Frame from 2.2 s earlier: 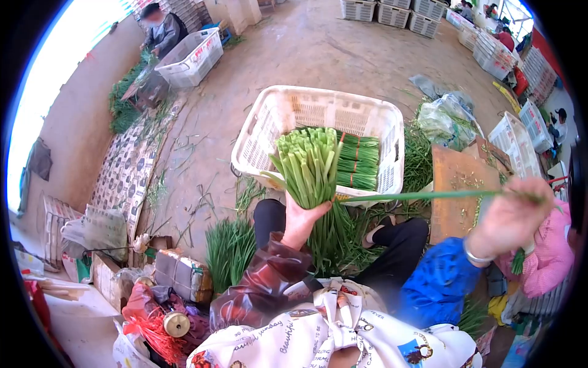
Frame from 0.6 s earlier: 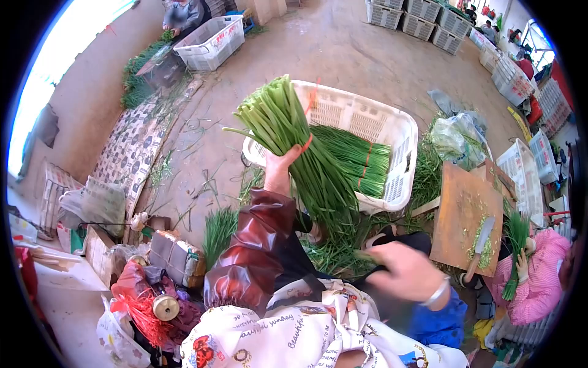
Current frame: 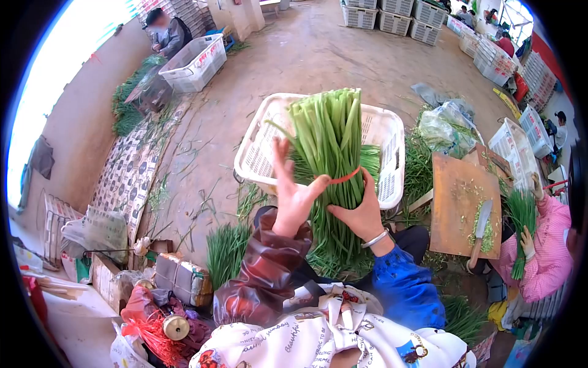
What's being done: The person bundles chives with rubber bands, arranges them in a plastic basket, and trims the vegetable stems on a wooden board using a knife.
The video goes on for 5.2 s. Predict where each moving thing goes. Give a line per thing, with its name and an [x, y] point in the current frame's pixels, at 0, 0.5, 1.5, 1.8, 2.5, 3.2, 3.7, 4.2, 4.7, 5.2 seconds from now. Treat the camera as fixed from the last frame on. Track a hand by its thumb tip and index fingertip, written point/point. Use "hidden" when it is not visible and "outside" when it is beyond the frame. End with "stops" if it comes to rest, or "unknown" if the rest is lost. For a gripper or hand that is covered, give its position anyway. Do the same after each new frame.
chive bundle with red band: [338, 179] [350, 174] [351, 191] [351, 195] [349, 197] [358, 201] [360, 199] [377, 200] [364, 192] [352, 198]
left hand: [325, 172]/[274, 135] [338, 163]/[325, 165] [337, 185]/[336, 176] [339, 199]/[338, 193] [340, 198]/[341, 178] [355, 198]/[354, 190] [151, 162]/[150, 158] [197, 262]/[190, 211] [371, 228]/[361, 181] [360, 214]/[348, 180]
right hand: [330, 210]/[360, 167] [342, 203]/[373, 170] [343, 217]/[371, 192] [343, 217]/[371, 193] [343, 221]/[367, 198] [340, 227]/[367, 199] [352, 221]/[379, 198] [382, 215]/[376, 191] [362, 237]/[363, 194] [371, 191]/[376, 180]

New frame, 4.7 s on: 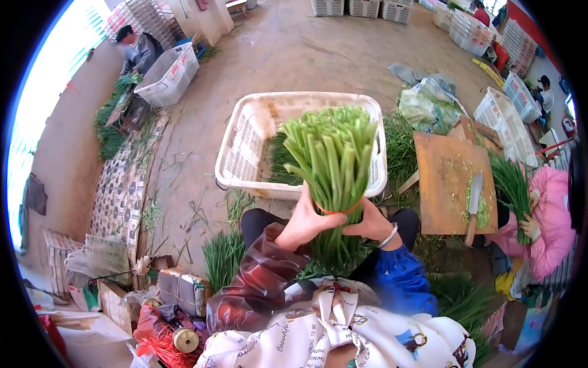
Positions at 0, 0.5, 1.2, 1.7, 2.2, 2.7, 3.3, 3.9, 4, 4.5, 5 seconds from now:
chive bundle with red band: [336, 189] [324, 196] [340, 209] [318, 198] [285, 158] [344, 181] [383, 141] [296, 171] [290, 179] [296, 192] [307, 184]
single chive stalk: hidden hidden [400, 170] [475, 125] hidden hidden hidden hidden hidden hidden hidden
left hand: [347, 225]/[332, 177] [332, 213]/[318, 178] [347, 232]/[333, 189] [323, 213]/[310, 180] [306, 169]/[271, 147] [304, 161]/[276, 118] [216, 145]/[217, 139] [241, 177]/[241, 173] stops
right hand: [341, 234]/[337, 190] [337, 190]/[339, 178] [433, 127]/[433, 122] unknown

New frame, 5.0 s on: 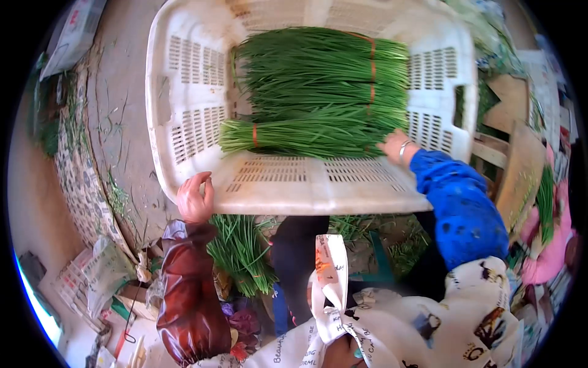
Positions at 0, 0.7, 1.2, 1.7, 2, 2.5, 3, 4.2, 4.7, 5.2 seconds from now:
chive bundle with red band: hidden [432, 317] [432, 317] [433, 316] [434, 321] [471, 329] [537, 269] [506, 177] [503, 176] [497, 177]
knife with wooden handle: [513, 214] [513, 214] [513, 214] [513, 214] [513, 214] [513, 214] [516, 218] [492, 210] [490, 202] [490, 200]
left hand: [207, 182]/[207, 175] [351, 229]/[355, 209] [366, 273]/[371, 251] [402, 246]/[409, 223] [418, 255]/[428, 232] [447, 350]/[464, 332] [535, 302]/[545, 277] [507, 216]/[528, 194] [506, 218]/[523, 192] [506, 211]/[520, 193]
right hand: [393, 158]/[382, 146] [409, 318]/[413, 307] [422, 338]/[419, 333] [432, 322]/[439, 332] [433, 328]/[438, 336] [461, 358]/[473, 344] [522, 306]/[534, 300] [494, 279]/[501, 274] [494, 271]/[500, 267] [495, 261]/[498, 259]

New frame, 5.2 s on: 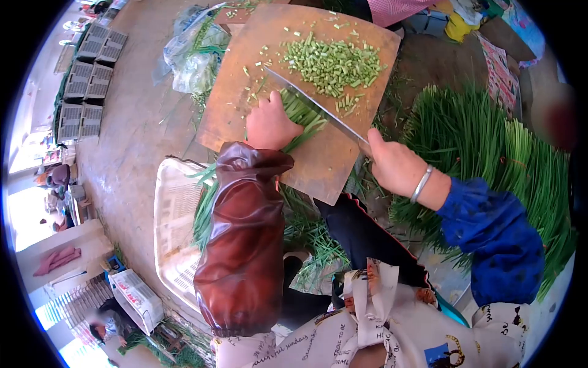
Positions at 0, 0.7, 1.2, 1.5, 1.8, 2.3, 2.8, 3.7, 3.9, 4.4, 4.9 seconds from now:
chive bundle with red band: [257, 147] [259, 145] [259, 144] [228, 213] [228, 271] [216, 348] [236, 349] [255, 347] [256, 345] [247, 347] [239, 355]
knife with wooden handle: [326, 113] [313, 95] [293, 87] [325, 94] [318, 113] stops
single chive stalk: hidden hidden hidden hidden hidden hidden hidden [248, 357] [249, 359] [259, 311] hidden
left hand: [297, 128]/[273, 101] [297, 125]/[277, 101] [297, 127]/[272, 102] [248, 196]/[196, 162] [291, 339]/[256, 339] [208, 344]/[201, 321] [238, 361]/[233, 346] [252, 354]/[249, 336] [251, 351]/[249, 335] [250, 363]/[246, 347] outside/[245, 355]
right hand: [376, 156]/[378, 144] [347, 137]/[345, 119] [323, 122]/[328, 109] [322, 153]/[327, 133] [263, 244]/[244, 252] [210, 330]/[212, 338] [246, 348]/[252, 348] [254, 351]/[249, 350] [253, 353]/[249, 353] [268, 296]/[262, 295] [267, 358]/[253, 348]

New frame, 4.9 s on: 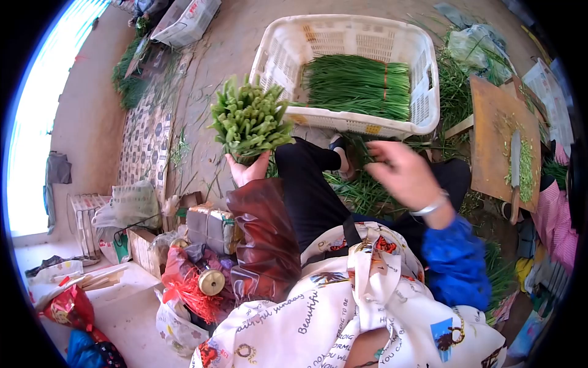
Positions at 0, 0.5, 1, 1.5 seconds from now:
chive bundle with red band: [250, 129] [257, 130] [263, 129] [280, 126]
left hand: [222, 151]/[241, 137] [224, 146]/[247, 129] [227, 144]/[250, 125] [244, 137]/[268, 121]
right hand: [371, 169]/[373, 147] [445, 152]/[438, 148] [322, 147]/[336, 121] [348, 147]/[352, 145]

